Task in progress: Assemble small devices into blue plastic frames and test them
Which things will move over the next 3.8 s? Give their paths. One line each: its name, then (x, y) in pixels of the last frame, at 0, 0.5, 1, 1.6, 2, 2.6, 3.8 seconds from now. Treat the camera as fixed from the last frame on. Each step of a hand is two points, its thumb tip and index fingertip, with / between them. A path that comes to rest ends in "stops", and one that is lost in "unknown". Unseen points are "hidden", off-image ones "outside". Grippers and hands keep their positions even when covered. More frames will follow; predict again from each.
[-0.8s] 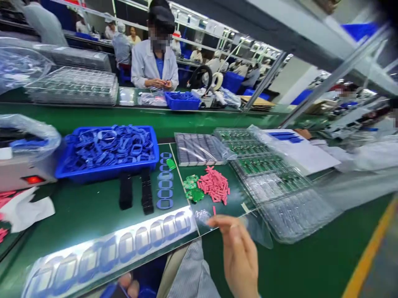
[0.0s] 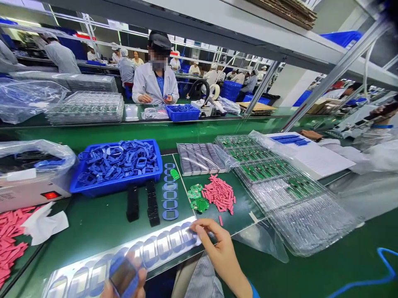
plastic-bagged tray of LCD panels: (203, 158) (203, 158) (199, 159) (197, 159) (197, 159) (197, 159) (192, 159)
right hand: (197, 227)/(192, 227) (232, 163)/(237, 157) (222, 159)/(224, 157) (213, 160)/(216, 157) unknown

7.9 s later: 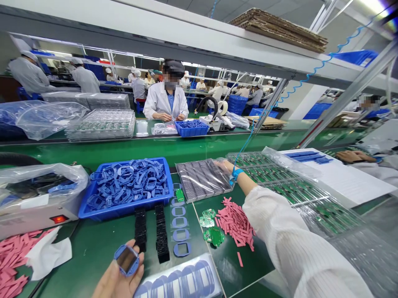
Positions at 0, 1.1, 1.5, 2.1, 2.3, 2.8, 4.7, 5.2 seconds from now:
pile of small green circuit boards: (211, 228) (211, 228) (211, 228) (211, 228) (211, 228) (213, 234) (218, 239) (218, 239)
left hand: (119, 257)/(125, 234) (119, 256)/(125, 235) (121, 258)/(127, 243) stops
right hand: (211, 164)/(212, 164) (221, 162)/(222, 158) (220, 222)/(215, 209) (230, 211)/(230, 213) (220, 218)/(217, 211) (205, 249)/(205, 232) (217, 166)/(216, 162) (219, 167)/(217, 163)

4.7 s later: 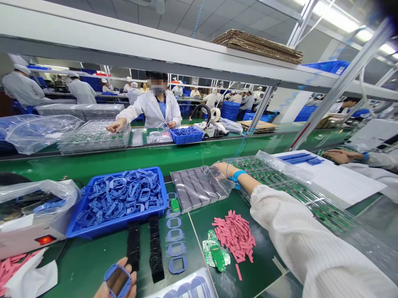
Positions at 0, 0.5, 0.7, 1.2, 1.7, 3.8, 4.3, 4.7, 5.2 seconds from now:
stack of small LCD panels: hidden hidden hidden (227, 167) (186, 222) (196, 220) stops
stack of small LCD panels: hidden hidden hidden hidden hidden hidden hidden (222, 179) (210, 211)

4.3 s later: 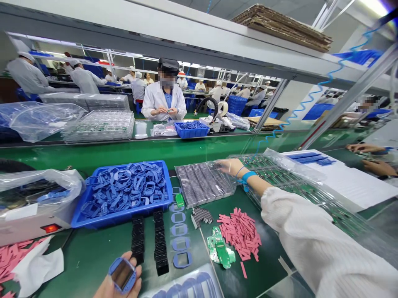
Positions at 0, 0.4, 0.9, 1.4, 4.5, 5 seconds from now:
stack of small LCD panels: hidden (228, 177) (214, 210) (213, 213) stops
right hand: (219, 168)/(218, 164) (235, 182)/(228, 177) (219, 220)/(211, 215) (217, 215)/(210, 206) (216, 176)/(214, 172) (254, 164)/(251, 155)

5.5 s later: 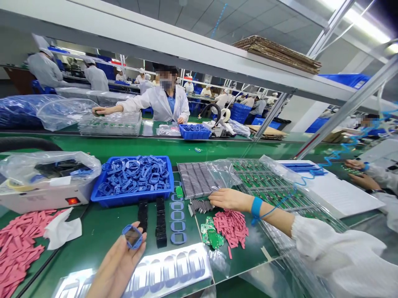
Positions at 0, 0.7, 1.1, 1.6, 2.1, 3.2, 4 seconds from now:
blue plastic watch frame with window: (132, 237) (132, 237) (131, 238) (131, 239) (132, 237) (133, 238) (166, 297)
stack of small LCD panels: (197, 206) (194, 212) (190, 210) (188, 215) (191, 220) (178, 236) (178, 236)
stack of small LCD panels: (206, 206) (202, 212) (198, 209) (198, 212) (202, 213) hidden (198, 216)
stack of small LCD panels: (213, 201) hidden hidden hidden hidden hidden (206, 214)
left hand: (127, 233)/(132, 224) (125, 235)/(134, 225) (124, 237)/(134, 227) (125, 237)/(134, 227) (128, 235)/(134, 227) (128, 236)/(135, 227) (157, 288)/(177, 274)
right hand: (215, 208)/(209, 205) (195, 218)/(189, 203) (190, 217)/(187, 205) (191, 216)/(189, 207) (195, 218)/(190, 207) (185, 221)/(183, 214) (188, 271)/(173, 262)

